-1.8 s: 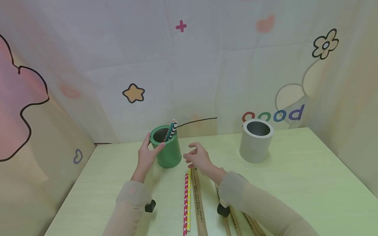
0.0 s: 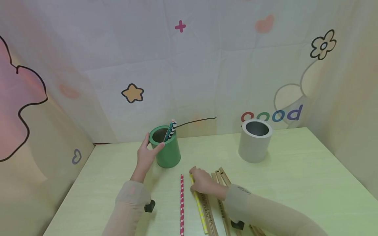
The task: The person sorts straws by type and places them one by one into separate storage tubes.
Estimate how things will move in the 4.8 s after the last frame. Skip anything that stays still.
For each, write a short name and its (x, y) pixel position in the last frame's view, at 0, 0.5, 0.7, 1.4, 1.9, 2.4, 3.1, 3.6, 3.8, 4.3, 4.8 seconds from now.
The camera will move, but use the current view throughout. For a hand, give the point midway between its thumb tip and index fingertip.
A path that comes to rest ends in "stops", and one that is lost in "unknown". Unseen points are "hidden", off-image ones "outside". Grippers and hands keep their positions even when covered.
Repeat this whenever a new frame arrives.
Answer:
yellow straw: (198, 204) (202, 203) (202, 202) (198, 188) (191, 149) (187, 118) (174, 127) (168, 132) stops
right hand: (193, 176) (197, 181) (197, 181) (194, 167) (193, 136) (194, 111) (182, 119) (180, 126) (181, 128) (180, 145) (181, 163)

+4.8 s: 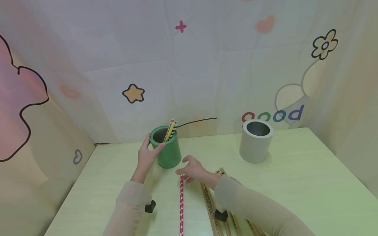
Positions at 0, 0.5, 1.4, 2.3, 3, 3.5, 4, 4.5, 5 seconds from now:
red straw with white dots: (182, 206) (182, 206) (187, 206) (186, 197) (187, 131) (187, 115) (176, 128) (172, 132) (173, 132)
right hand: (182, 163) (182, 175) (183, 181) (184, 168) (194, 114) (195, 104) (185, 117) (183, 123) (195, 127)

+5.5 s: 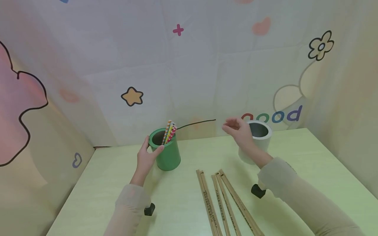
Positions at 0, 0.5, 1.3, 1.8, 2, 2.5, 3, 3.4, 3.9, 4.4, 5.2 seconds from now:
brown paper-wrapped straw: (206, 205) (206, 205) (206, 205) (206, 205) (206, 205) (206, 205) (206, 205) (206, 205) (207, 206) (198, 207) (195, 205)
right hand: (224, 124) (253, 121) (261, 132) stops

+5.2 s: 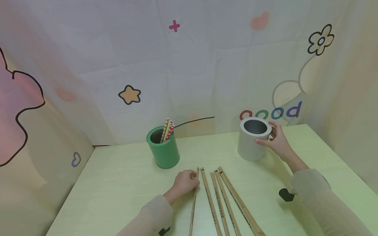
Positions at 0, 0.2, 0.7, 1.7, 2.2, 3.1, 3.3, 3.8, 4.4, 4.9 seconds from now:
brown paper-wrapped straw: (194, 203) (193, 199) (201, 160) (225, 109) (241, 120) (243, 125) stops
left hand: (199, 175) (199, 172) (198, 137) (215, 100) (233, 112) (215, 131) (209, 142) (206, 159) (207, 172) (209, 174)

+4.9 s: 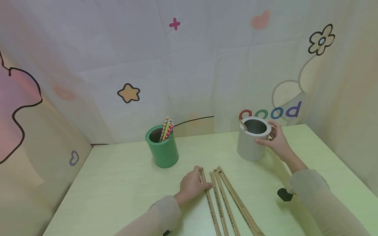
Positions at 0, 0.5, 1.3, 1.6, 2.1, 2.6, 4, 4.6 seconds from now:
brown paper-wrapped straw: (210, 203) (208, 203) (195, 204) (193, 201) (201, 185) (219, 143) (235, 118) (241, 122)
left hand: (208, 173) (205, 172) (203, 175) (203, 173) (204, 157) (211, 126) (224, 110) (228, 117)

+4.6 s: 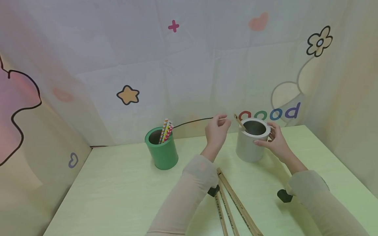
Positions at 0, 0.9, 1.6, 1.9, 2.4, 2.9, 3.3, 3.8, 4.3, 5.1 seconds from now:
brown paper-wrapped straw: (219, 206) (219, 206) (219, 206) (219, 206) (219, 206) (219, 206) (215, 207) (208, 206) (203, 204) (219, 137)
left hand: (228, 118) (212, 129) (211, 156) (213, 168) (214, 178) (216, 179) (213, 177) (211, 179) (210, 175) (207, 120)

